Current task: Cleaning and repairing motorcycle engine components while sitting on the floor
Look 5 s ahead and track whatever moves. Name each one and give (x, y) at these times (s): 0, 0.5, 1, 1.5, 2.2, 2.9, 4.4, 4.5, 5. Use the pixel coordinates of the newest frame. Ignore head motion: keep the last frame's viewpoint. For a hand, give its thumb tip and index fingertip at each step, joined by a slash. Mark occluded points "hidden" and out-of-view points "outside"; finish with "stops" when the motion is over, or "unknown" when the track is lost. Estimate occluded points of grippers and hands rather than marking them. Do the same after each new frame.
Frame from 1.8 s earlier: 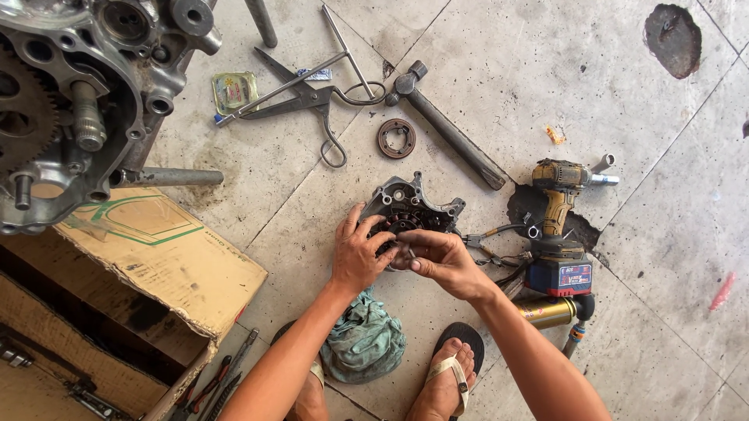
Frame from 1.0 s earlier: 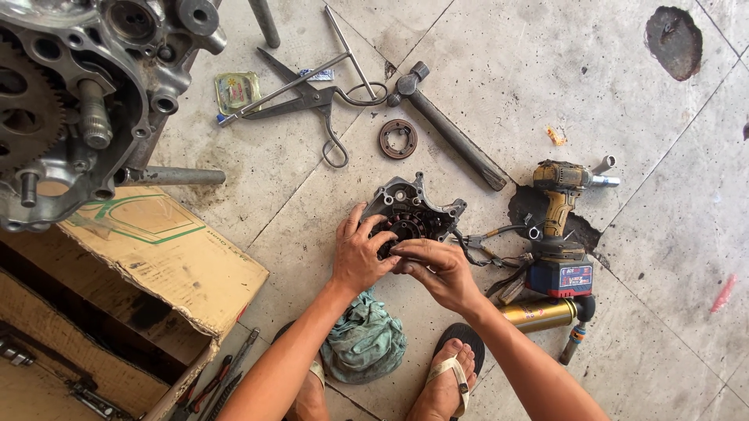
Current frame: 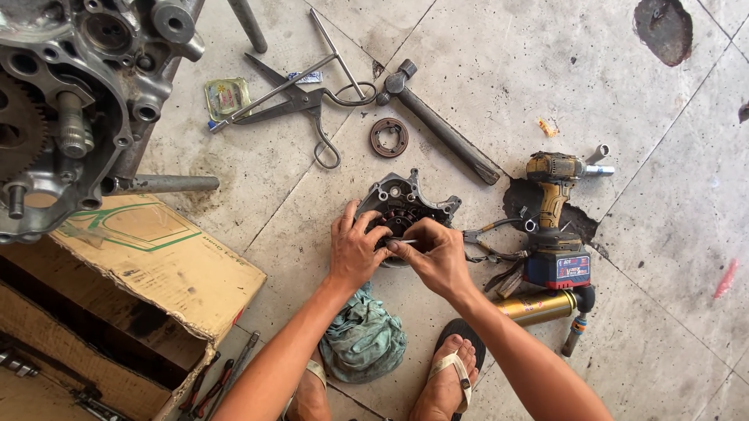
grey engine side cover with stator coil and wire: (405, 218) (400, 216) (402, 218) (402, 215) (403, 214) (405, 220) (405, 173) stops
small metal hex key: (401, 242) (397, 251) (416, 247) (418, 237) (427, 248) (420, 247) (424, 195) (429, 191) (428, 188)
left hand: (392, 250)/(387, 235) (395, 250)/(386, 235) (404, 243)/(404, 241) (410, 239)/(407, 233) (409, 240)/(407, 230) (406, 243)/(403, 237) (413, 198)/(411, 194) (415, 199)/(412, 195) (411, 201)/(402, 196)
right hand: (390, 245)/(403, 240) (396, 255)/(406, 252) (421, 262)/(426, 259) (433, 259)/(418, 238) (446, 236)/(418, 230) (428, 291)/(433, 271) (431, 196)/(450, 211) (437, 187)/(443, 189) (431, 223)/(420, 210)

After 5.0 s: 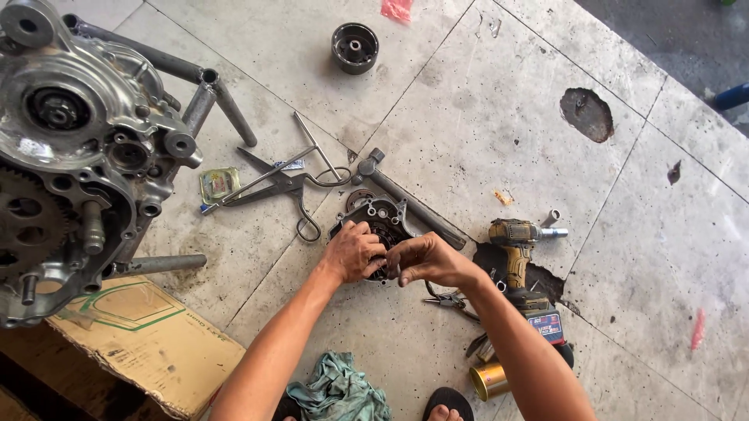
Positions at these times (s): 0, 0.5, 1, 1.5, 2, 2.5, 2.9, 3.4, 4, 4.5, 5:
grey engine side cover with stator coil and wire: (378, 235) (380, 230) (381, 229) (382, 230) (380, 230) (378, 226) (376, 225) (378, 227) (377, 224) stops
small metal hex key: (394, 248) (394, 245) (400, 249) (392, 252) (391, 257) (390, 261) (389, 265) (392, 254) (395, 241) (388, 243) hidden
left hand: (385, 260)/(376, 255) (388, 254)/(381, 250) (389, 251)/(382, 248) (389, 251)/(380, 249) (384, 254)/(375, 254) (388, 249)/(378, 248) (381, 248)/(373, 246) (375, 251)/(373, 246) (386, 247)/(383, 241) stops
right hand: (398, 281)/(387, 269) (399, 245)/(413, 244) (421, 234)/(406, 218) (392, 253)/(415, 259) (392, 226)/(395, 264) (415, 207)/(398, 248) (388, 267)/(378, 253) (384, 270)/(375, 257) (405, 231)/(419, 246) (400, 237)/(390, 230) (397, 228)/(408, 255)

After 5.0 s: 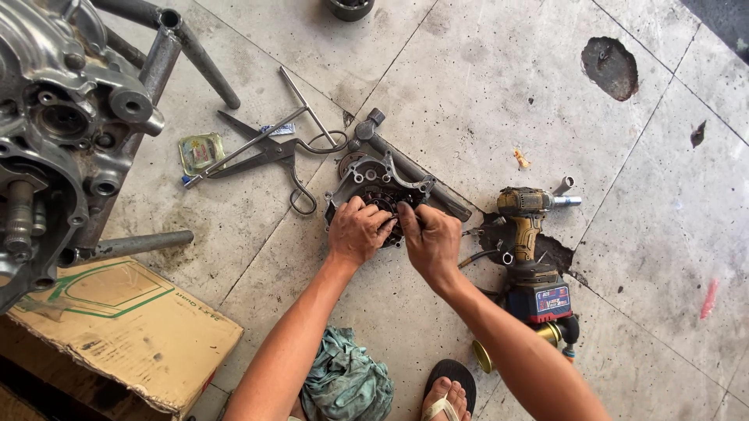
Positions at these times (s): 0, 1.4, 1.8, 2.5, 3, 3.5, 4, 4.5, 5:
grey engine side cover with stator coil and wire: (379, 198) (384, 208) (374, 212) (379, 215) (381, 213) (377, 216) (380, 212) (377, 228) (382, 221)
small metal hex key: hidden (391, 246) (398, 223) (398, 243) (398, 249) (397, 256) (395, 244) (397, 253) (407, 249)
left hand: (393, 220)/(388, 218) (388, 231)/(384, 226) (391, 230)/(384, 225) (387, 238)/(380, 234) (388, 238)/(377, 236) (381, 240)/(373, 236) (387, 235)/(377, 233) (388, 253)/(381, 248) (393, 241)/(383, 240)
right hand: (404, 208)/(415, 236) (396, 265)/(395, 255) (410, 209)/(404, 232) (399, 250)/(418, 234) (390, 243)/(388, 234) (405, 278)/(376, 255) (380, 259)/(388, 241) (400, 254)/(409, 257) (420, 240)/(396, 227)

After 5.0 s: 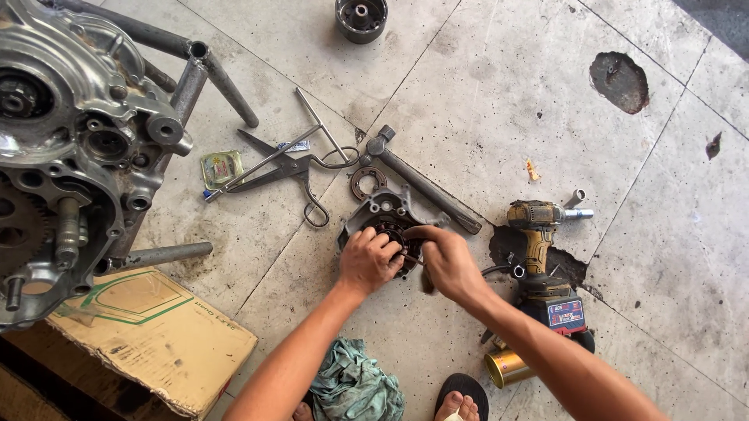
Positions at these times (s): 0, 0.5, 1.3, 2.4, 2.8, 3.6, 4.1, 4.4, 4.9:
grey engine side cover with stator coil and wire: (390, 232) (389, 236) (390, 234) (390, 241) (390, 232) (394, 247) stops
small metal hex key: (413, 260) (402, 270) (410, 277) (411, 266) (411, 262) (414, 262) (416, 262) (421, 274) (413, 277)
left hand: (401, 252)/(391, 251) (396, 261)/(391, 254) (396, 258)/(388, 254) (394, 266)/(390, 261) (399, 254)/(387, 253) (398, 273)/(392, 267) (409, 268)/(398, 264) (406, 274)/(401, 266) (404, 276)/(397, 267)
right hand: (427, 251)/(403, 238) (405, 280)/(425, 273) (408, 286)/(398, 273) (423, 264)/(391, 261) (411, 268)/(433, 263) (407, 307)/(400, 293) (412, 262)/(421, 264) (433, 264)/(430, 263) (415, 279)/(411, 266)

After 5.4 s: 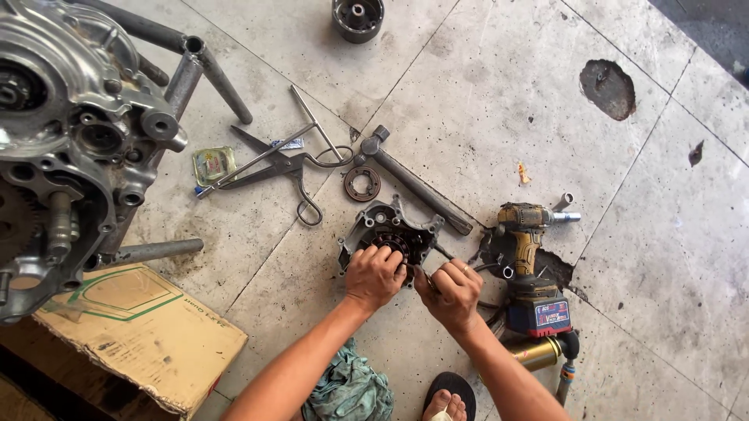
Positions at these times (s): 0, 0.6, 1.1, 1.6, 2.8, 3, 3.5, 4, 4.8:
grey engine side cover with stator coil and wire: (391, 242) (388, 250) (385, 247) (384, 245) (396, 244) (392, 257) (392, 261) (387, 252) (388, 260)
small metal hex key: (413, 268) (405, 283) (403, 272) (401, 276) (412, 264) (410, 271) (403, 289) (407, 279) (385, 300)
left hand: (401, 264)/(393, 263) (395, 272)/(387, 267) (392, 269)/(385, 263) (391, 267)/(386, 259) (408, 266)/(399, 268) (401, 280)/(394, 275) (400, 286)/(392, 277) (401, 268)/(389, 274) (389, 280)/(376, 282)
right hand: (417, 267)/(440, 292) (398, 290)/(398, 281) (412, 267)/(408, 250) (404, 277)/(426, 262) (415, 256)/(419, 262) (410, 280)/(397, 269) (409, 286)/(429, 282) (408, 285)/(405, 269) (408, 312)/(382, 302)

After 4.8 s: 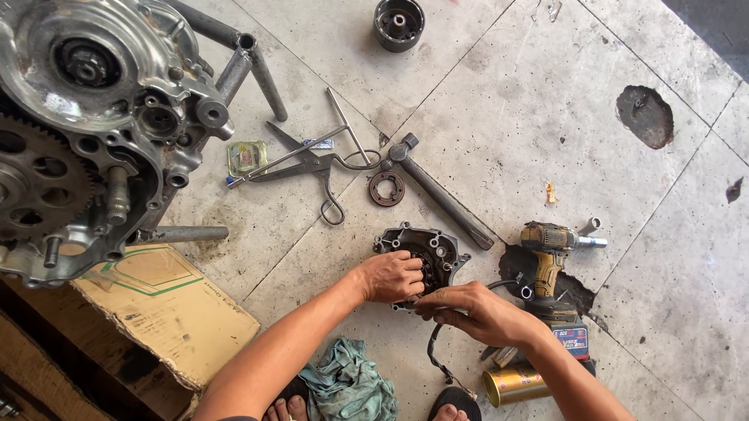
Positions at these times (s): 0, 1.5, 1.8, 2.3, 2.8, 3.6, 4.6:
small metal hex key: (419, 304) (435, 303) (430, 304) (439, 275) (433, 306) (436, 290) (441, 286)
left hand: (418, 286)/(404, 287) (417, 322)/(410, 290) (411, 313)/(409, 287) (425, 300)/(419, 272) (401, 307)/(407, 279) (406, 300)/(411, 273) (413, 301)/(412, 273)
right hand: (440, 319)/(416, 306) (435, 311)/(440, 288) (433, 313)/(453, 301) (451, 265)/(447, 246) (430, 321)/(416, 308) (434, 285)/(431, 287) (436, 288)/(423, 268)

